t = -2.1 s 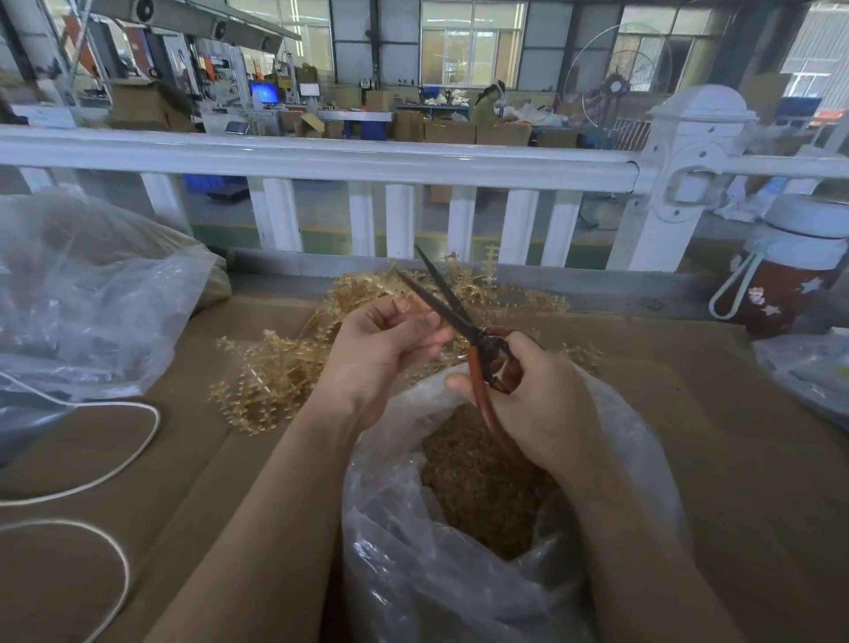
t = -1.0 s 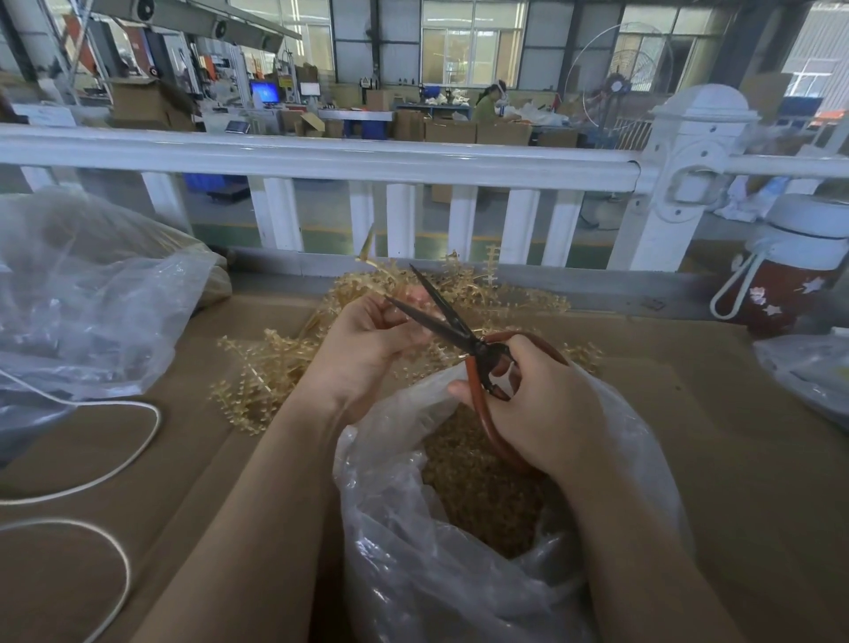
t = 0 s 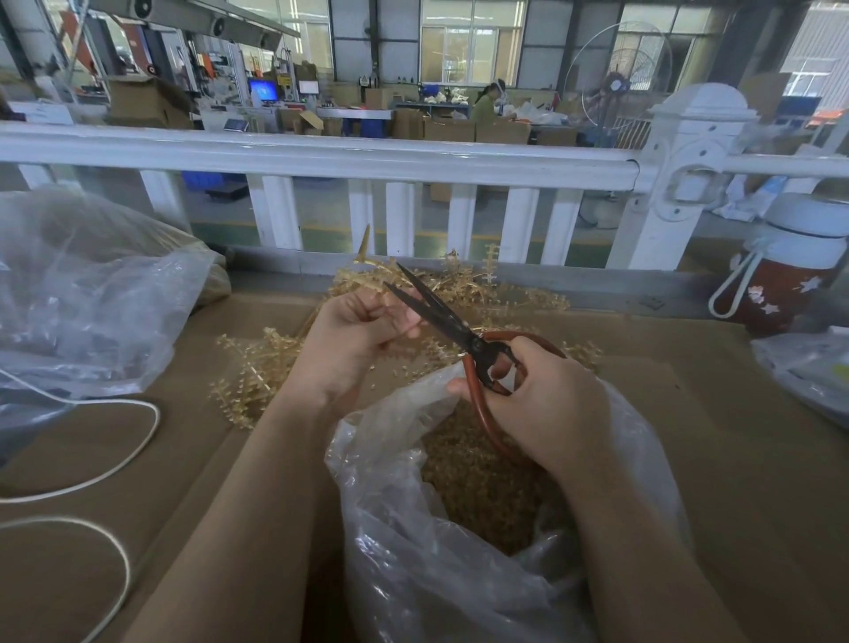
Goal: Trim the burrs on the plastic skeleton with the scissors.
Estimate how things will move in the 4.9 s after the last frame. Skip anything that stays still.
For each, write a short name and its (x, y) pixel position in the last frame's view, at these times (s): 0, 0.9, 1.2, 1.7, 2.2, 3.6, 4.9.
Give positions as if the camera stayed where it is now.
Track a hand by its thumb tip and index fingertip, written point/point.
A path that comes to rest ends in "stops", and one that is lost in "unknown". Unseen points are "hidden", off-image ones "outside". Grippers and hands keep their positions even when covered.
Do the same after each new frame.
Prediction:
red-handled scissors: (478, 347) (477, 346) (477, 346) (476, 347) (478, 346) (513, 323) (484, 339)
golden plastic sprig skeleton: (387, 284) (405, 287) (405, 287) (404, 288) (404, 286) (452, 320) (436, 317)
left hand: (420, 317)/(421, 318) (426, 325)/(432, 320) (424, 324)/(434, 321) (417, 322)/(428, 322) (422, 321)/(429, 321) (473, 357)/(479, 345) (434, 311)/(439, 323)
right hand: (446, 381)/(488, 373) (448, 374)/(492, 372) (449, 375)/(493, 376) (446, 376)/(483, 365) (451, 376)/(485, 369) (478, 343)/(477, 356) (448, 371)/(504, 375)

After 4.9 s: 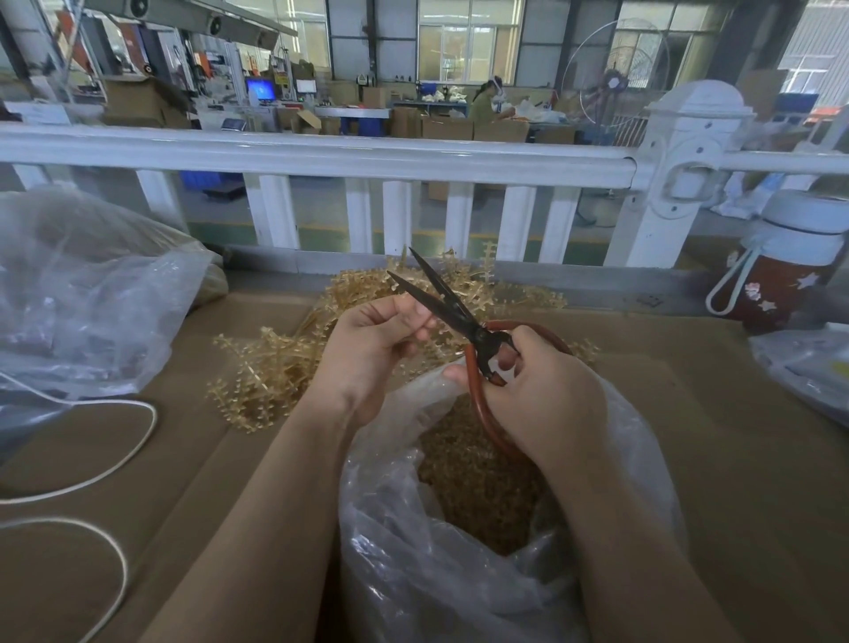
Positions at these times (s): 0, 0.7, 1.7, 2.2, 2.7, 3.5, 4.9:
red-handled scissors: (482, 337) (482, 340) (491, 334) (479, 344) (480, 345) (478, 347) (510, 322)
golden plastic sprig skeleton: (432, 316) (432, 318) (443, 331) (431, 321) (432, 320) (429, 320) (463, 334)
left hand: (431, 310)/(435, 321) (428, 308)/(435, 315) (443, 315)/(448, 321) (422, 320)/(438, 325) (428, 313)/(434, 328) (421, 323)/(432, 328) (454, 336)/(461, 329)
right hand: (445, 369)/(502, 373) (447, 366)/(502, 377) (450, 362)/(483, 357) (446, 371)/(494, 366) (445, 369)/(492, 374) (445, 369)/(501, 381) (476, 348)/(482, 356)

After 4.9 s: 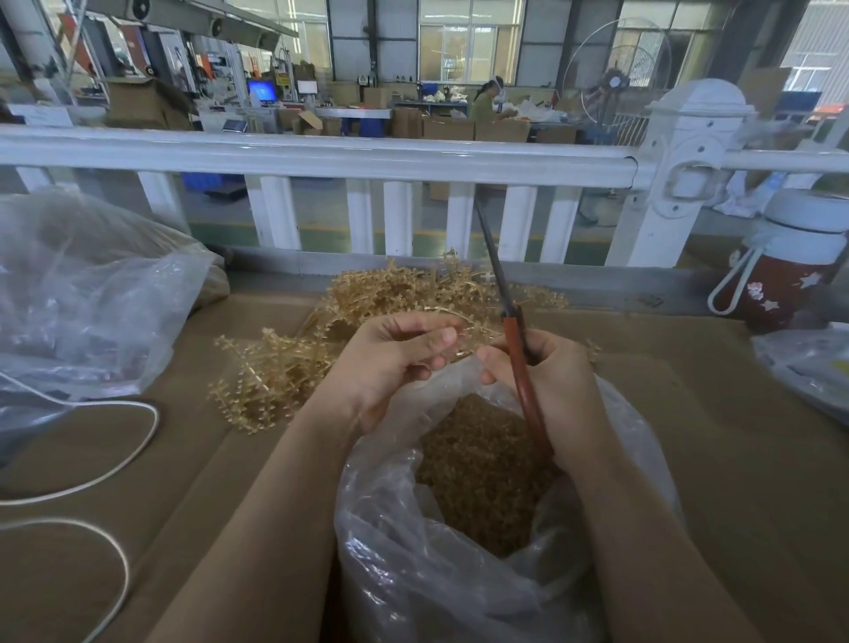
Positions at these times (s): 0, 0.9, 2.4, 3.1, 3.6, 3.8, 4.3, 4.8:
red-handled scissors: (512, 322) (498, 332) (503, 328) (520, 320) (521, 319) (519, 318) (503, 328) (481, 341)
golden plastic sprig skeleton: (464, 334) (448, 328) (438, 299) (458, 341) (454, 304) (432, 283) (428, 282) (421, 282)
left hand: (456, 337)/(463, 329) (437, 323)/(438, 298) (413, 303)/(402, 276) (421, 362)/(429, 347) (436, 324)/(452, 326) (436, 311)/(448, 308) (439, 320)/(451, 301) (435, 315)/(446, 314)
right hand: (477, 348)/(484, 356) (460, 354)/(489, 357) (467, 343)/(482, 371) (486, 346)/(491, 345) (481, 335)/(494, 346) (478, 335)/(499, 353) (465, 348)/(486, 351) (444, 368)/(485, 359)

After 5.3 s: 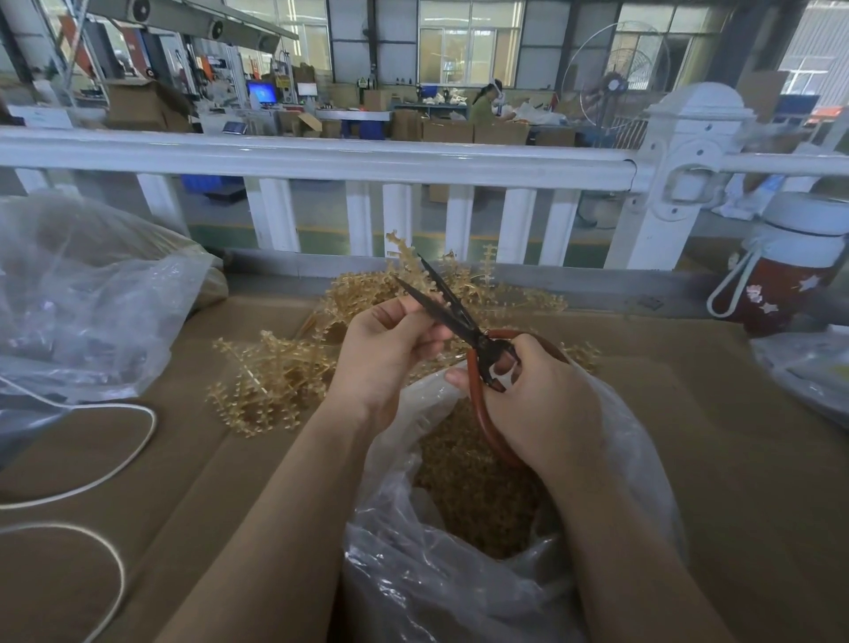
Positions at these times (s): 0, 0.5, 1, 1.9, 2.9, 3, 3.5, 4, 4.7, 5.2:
red-handled scissors: (482, 343) (480, 344) (483, 340) (503, 325) (522, 321) (514, 323) (498, 329) (479, 350) stops
golden plastic sprig skeleton: (419, 282) (417, 282) (425, 281) (446, 302) (451, 335) (453, 338) (443, 328) (429, 329) stops
left hand: (440, 309)/(455, 312) (434, 310)/(446, 313) (440, 310)/(454, 318) (462, 331)/(468, 331) (458, 349)/(456, 343) (458, 343)/(461, 344) (443, 312)/(451, 330) (429, 313)/(433, 323) (434, 320)/(439, 320) (424, 317)/(438, 322)
right hand: (452, 366)/(496, 367) (456, 366)/(492, 375) (457, 361)/(501, 371) (476, 342)/(483, 362) (483, 348)/(477, 365) (479, 349)/(472, 368) (458, 355)/(479, 356) (443, 381)/(471, 364) (441, 385)/(469, 366) (444, 386)/(472, 379)

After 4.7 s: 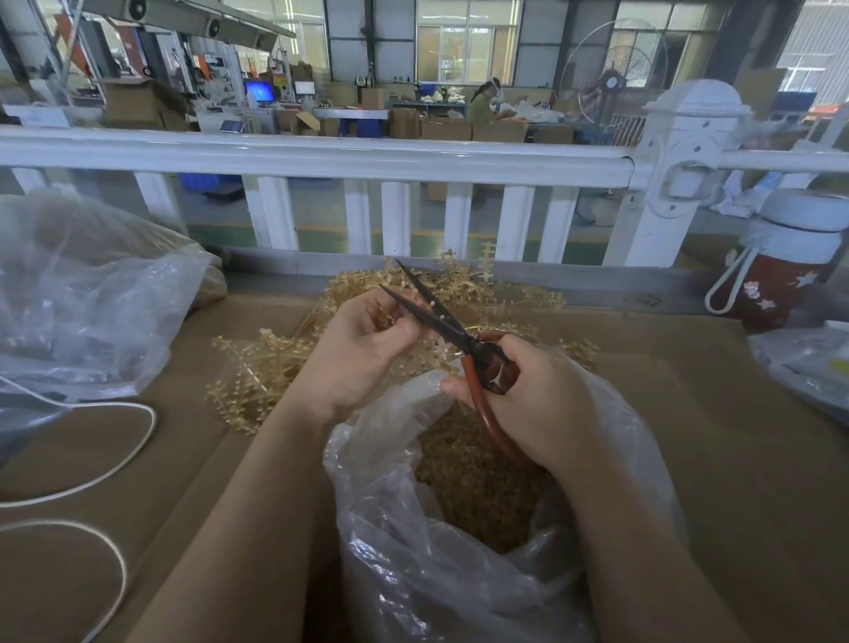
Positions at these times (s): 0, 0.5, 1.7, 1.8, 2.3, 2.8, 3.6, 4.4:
golden plastic sprig skeleton: (424, 329) (422, 326) (409, 337) (409, 337) (408, 351) (408, 354) (407, 362) (409, 361)
left hand: (433, 317)/(438, 316) (423, 314)/(438, 319) (416, 307)/(420, 321) (418, 313)/(422, 320) (422, 332)/(426, 331) (422, 327)/(427, 330) (413, 337)/(422, 331) (425, 341)/(434, 335)
right hand: (441, 382)/(469, 363) (444, 382)/(472, 375) (442, 382)/(467, 366) (440, 380)/(469, 363) (436, 385)/(472, 363) (436, 382)/(467, 364) (429, 404)/(467, 386) (436, 390)/(465, 367)

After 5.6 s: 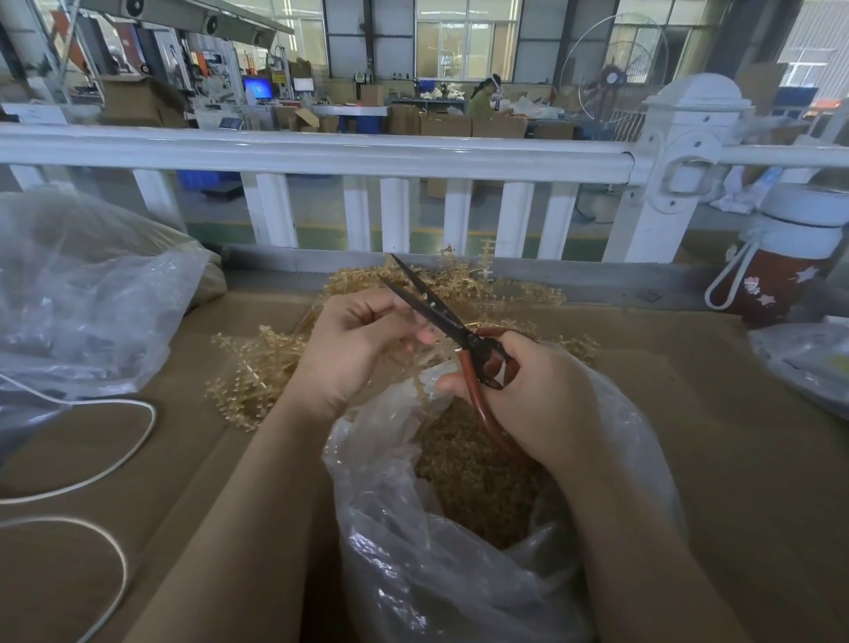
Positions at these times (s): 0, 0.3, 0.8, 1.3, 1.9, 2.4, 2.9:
red-handled scissors: (472, 343) (473, 343) (473, 344) (471, 344) (490, 328) (490, 338) (483, 352)
golden plastic sprig skeleton: (417, 339) (417, 340) (416, 342) (413, 344) (449, 337) (386, 322) (378, 354)
left hand: (419, 316)/(434, 319) (417, 314)/(433, 321) (421, 326)/(433, 333) (418, 319)/(434, 325) (460, 347)/(433, 318) (370, 308)/(361, 316) (374, 335)/(350, 321)
right hand: (437, 379)/(476, 367) (441, 378)/(476, 369) (439, 377)/(474, 366) (441, 376)/(468, 368) (460, 355)/(465, 360) (469, 352)/(494, 357) (477, 365)/(502, 369)

